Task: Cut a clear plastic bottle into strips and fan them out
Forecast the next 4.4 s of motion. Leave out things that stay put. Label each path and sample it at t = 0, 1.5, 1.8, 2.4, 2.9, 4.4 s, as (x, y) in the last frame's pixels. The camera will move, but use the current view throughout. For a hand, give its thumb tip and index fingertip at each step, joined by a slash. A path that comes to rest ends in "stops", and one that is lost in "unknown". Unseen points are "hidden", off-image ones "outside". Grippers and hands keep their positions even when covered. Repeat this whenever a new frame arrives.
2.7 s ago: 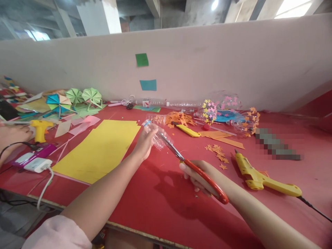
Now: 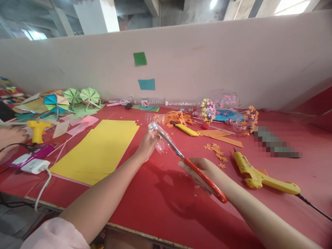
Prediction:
clear plastic bottle top: (159, 137) (160, 138) (159, 138) (153, 134) (157, 136) (150, 133)
left hand: (164, 132)/(161, 130) (164, 133)/(163, 129) (163, 134)/(162, 130) (156, 129)/(152, 127) (154, 127)/(156, 127) (152, 128)/(149, 127)

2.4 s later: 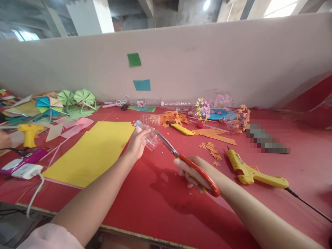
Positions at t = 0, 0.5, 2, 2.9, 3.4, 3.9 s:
right hand: (170, 159)/(184, 175) (172, 158)/(184, 173) (169, 168)/(187, 176) (169, 166)/(185, 179) stops

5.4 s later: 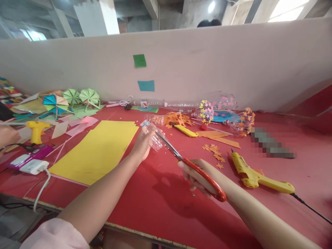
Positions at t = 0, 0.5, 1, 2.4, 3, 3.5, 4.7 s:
clear plastic bottle top: (153, 135) (156, 137) (159, 140) (152, 135) (153, 135) (147, 132) (148, 133)

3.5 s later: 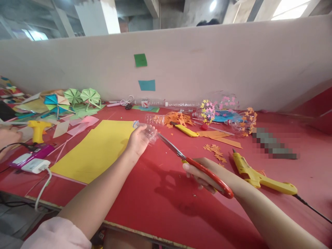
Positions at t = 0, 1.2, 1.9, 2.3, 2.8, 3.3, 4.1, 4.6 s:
clear plastic bottle top: (147, 131) (148, 132) (147, 131) (150, 133) (152, 134) (153, 136) (158, 139) (158, 138)
left hand: (146, 126)/(145, 126) (149, 126)/(147, 125) (148, 125)/(145, 124) (154, 127)/(152, 125) (156, 129)/(153, 126) (157, 131)/(154, 126) (164, 137)/(160, 130) (164, 137)/(160, 131)
right hand: (178, 165)/(192, 179) (177, 167)/(187, 180) (175, 166)/(189, 182) (174, 163)/(186, 180) (175, 161)/(184, 180) (174, 163)/(188, 179) (175, 160)/(186, 179) (176, 163)/(191, 179)

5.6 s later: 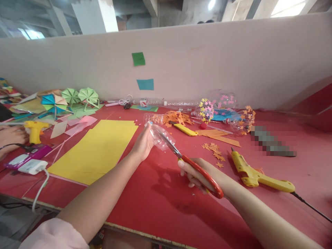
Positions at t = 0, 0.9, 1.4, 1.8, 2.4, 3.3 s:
clear plastic bottle top: (158, 136) (147, 131) (146, 132) (148, 134) (149, 134) (153, 133)
left hand: (151, 122)/(157, 126) (143, 128)/(143, 126) (145, 125)/(145, 126) (149, 127)/(149, 127) (149, 127)/(150, 128) (155, 128)/(153, 127)
right hand: (174, 164)/(185, 176) (178, 166)/(193, 173) (177, 165)/(190, 177) stops

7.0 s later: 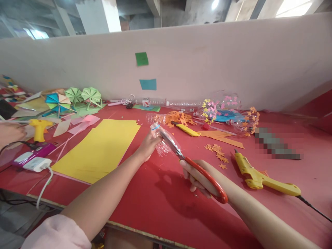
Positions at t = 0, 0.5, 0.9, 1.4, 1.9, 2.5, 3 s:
clear plastic bottle top: (161, 139) (161, 139) (153, 132) stops
left hand: (167, 136)/(164, 132) (166, 136)/(163, 132) (158, 131)/(154, 127) (152, 129)/(152, 125) (147, 127)/(145, 125) (147, 125)/(145, 126) (151, 127)/(149, 127)
right hand: (176, 160)/(188, 177) (175, 162)/(190, 178) (180, 160)/(189, 177) (177, 165)/(194, 175) (180, 165)/(195, 175) (178, 168)/(194, 177) (176, 169)/(190, 180)

